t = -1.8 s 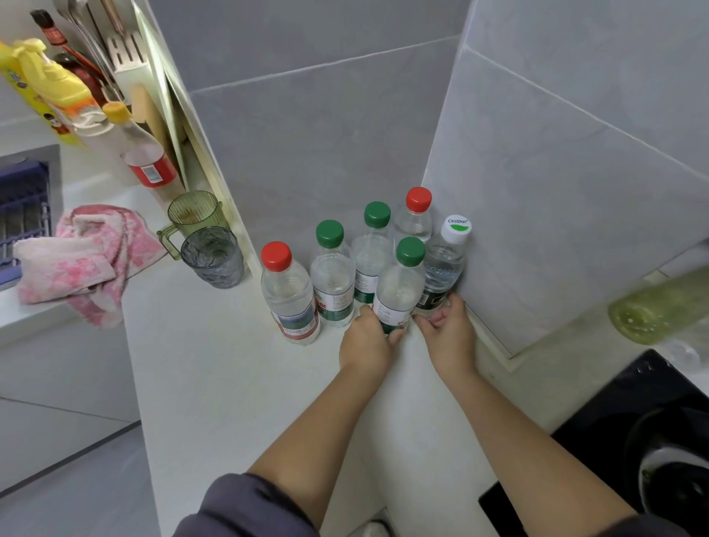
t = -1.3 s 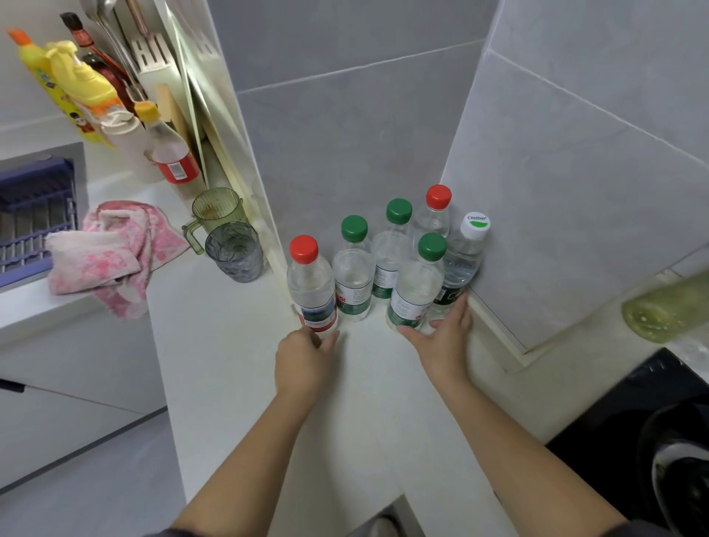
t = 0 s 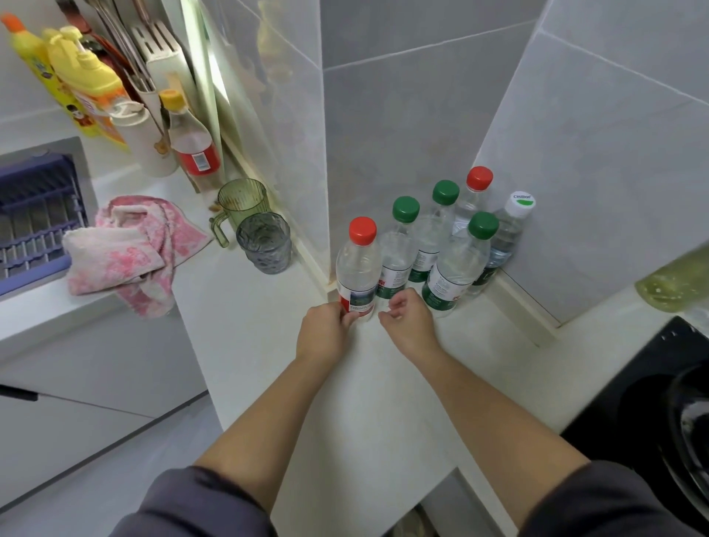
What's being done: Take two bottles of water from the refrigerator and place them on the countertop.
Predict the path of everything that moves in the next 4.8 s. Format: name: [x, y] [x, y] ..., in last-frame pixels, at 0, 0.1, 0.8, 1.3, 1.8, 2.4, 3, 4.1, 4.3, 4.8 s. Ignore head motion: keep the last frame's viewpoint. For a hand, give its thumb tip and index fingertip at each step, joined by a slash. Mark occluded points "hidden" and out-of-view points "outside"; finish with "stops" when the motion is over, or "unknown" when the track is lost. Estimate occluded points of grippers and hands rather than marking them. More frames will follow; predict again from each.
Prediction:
red-capped water bottle with blue picture label: [358, 271] [358, 271] [346, 261] [346, 261] [346, 261] hidden hidden hidden hidden hidden
left hand: [354, 311]/[342, 325] [354, 311]/[342, 325] [345, 430]/[305, 382] outside unknown
right hand: [381, 318]/[391, 307] [382, 319]/[391, 308] [406, 407]/[411, 345] outside unknown

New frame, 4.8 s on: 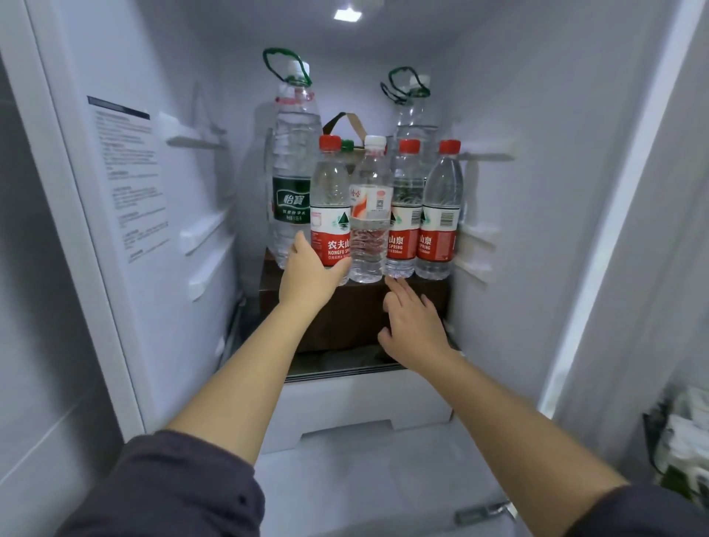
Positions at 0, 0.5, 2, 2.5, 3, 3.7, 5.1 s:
red-capped water bottle with red and white label: [330, 210] [299, 211] [302, 221] [335, 342] [335, 413] [333, 425] [343, 459]
white-capped water bottle with orange-red label: [370, 210] [370, 210] [374, 217] [390, 329] [393, 407] [399, 419] [434, 457]
left hand: [351, 257]/[303, 230] [324, 263]/[284, 247] [327, 253]/[290, 234] [361, 381]/[327, 350] [356, 452]/[329, 427] [361, 457]/[332, 425] [368, 503]/[348, 463]
right hand: [385, 326]/[384, 310] [377, 324]/[383, 304] [352, 238]/[382, 221] [368, 368]/[395, 332] [375, 440]/[397, 402] [377, 451]/[398, 409] [397, 502]/[417, 458]

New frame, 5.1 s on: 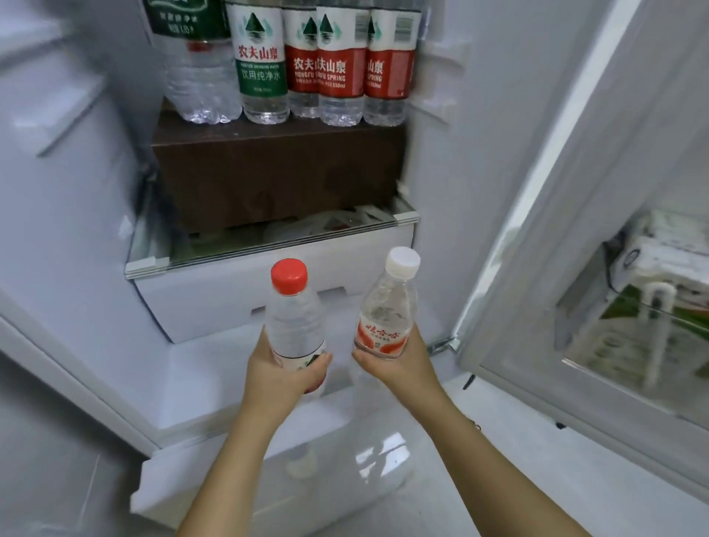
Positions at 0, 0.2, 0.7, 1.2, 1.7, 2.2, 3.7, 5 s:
red-capped water bottle with red and white label: [295, 327] [338, 355] outside outside outside hidden hidden hidden
white-capped water bottle with orange-red label: [387, 313] [441, 346] outside outside outside hidden hidden hidden
left hand: [324, 360]/[302, 330] [366, 394]/[342, 361] outside outside outside outside unknown
right hand: [352, 355]/[371, 316] [407, 397]/[422, 358] outside outside outside unknown

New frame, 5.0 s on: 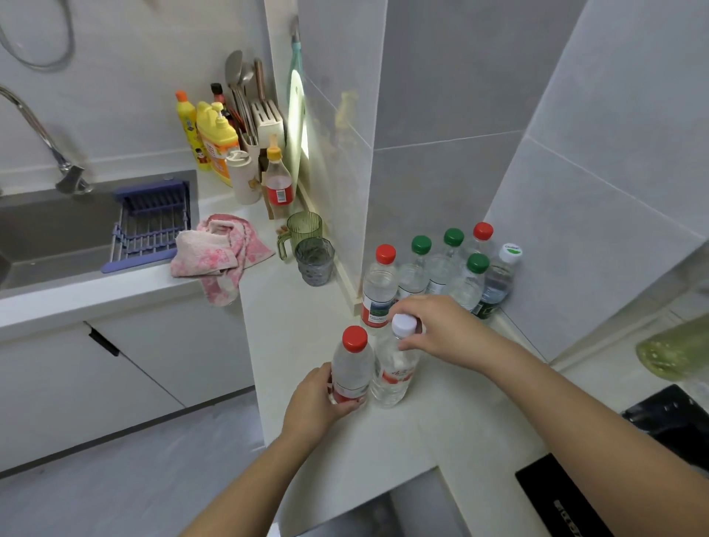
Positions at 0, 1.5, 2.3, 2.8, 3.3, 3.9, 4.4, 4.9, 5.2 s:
red-capped water bottle with red and white label: [352, 369] [397, 316] [397, 315] [396, 318] [396, 318] hidden hidden hidden hidden
white-capped water bottle with orange-red label: [395, 362] [432, 305] [432, 305] [432, 305] [432, 305] hidden hidden hidden hidden
left hand: [364, 400]/[345, 375] [407, 345]/[368, 302] [393, 340]/[365, 293] [365, 385]/[332, 330] outside unknown
right hand: [395, 346]/[390, 324] [440, 317]/[479, 260] [420, 337]/[469, 317] [410, 387]/[447, 341] outside/[342, 445] outside unknown

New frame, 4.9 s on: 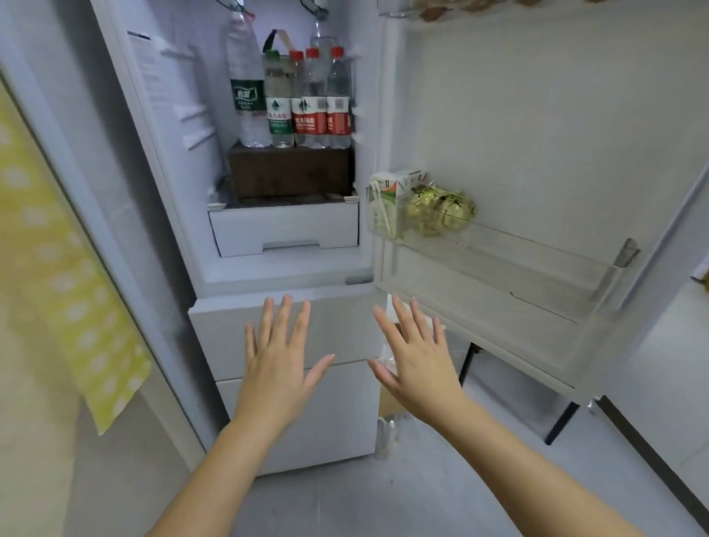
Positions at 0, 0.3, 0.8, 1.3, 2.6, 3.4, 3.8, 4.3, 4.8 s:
red-capped water bottle with red and white label: [314, 100] [314, 100] [314, 100] [314, 100] [272, 103] [268, 105] [267, 105] [270, 104] [267, 97]
red-capped water bottle with red and white label: [339, 100] [339, 100] [339, 100] [339, 100] [339, 100] [343, 105] [330, 107] [327, 108] [323, 110]
left hand: [331, 354]/[302, 301] [291, 275]/[264, 239] [275, 214]/[258, 185] [299, 151]/[288, 124] [275, 54]/[272, 56] [266, 57]/[265, 65] [271, 64]/[265, 64] [282, 113]/[269, 101] [283, 110]/[264, 96]
right hand: [371, 359]/[380, 314] [326, 280]/[329, 241] [293, 220]/[300, 192] [316, 175]/[322, 146] [323, 180]/[322, 147] [319, 84]/[348, 58] [309, 86]/[329, 66] [304, 109]/[321, 99] [298, 115]/[315, 105]

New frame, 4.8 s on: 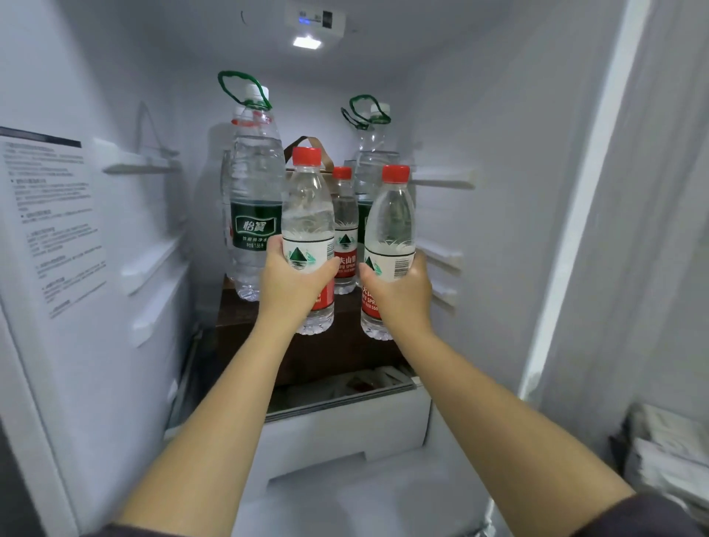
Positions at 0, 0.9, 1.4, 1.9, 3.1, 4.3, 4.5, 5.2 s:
red-capped water bottle with red and white label: [309, 240] outside hidden hidden hidden hidden hidden hidden
red-capped water bottle with red and white label: [388, 252] outside hidden hidden hidden hidden hidden hidden

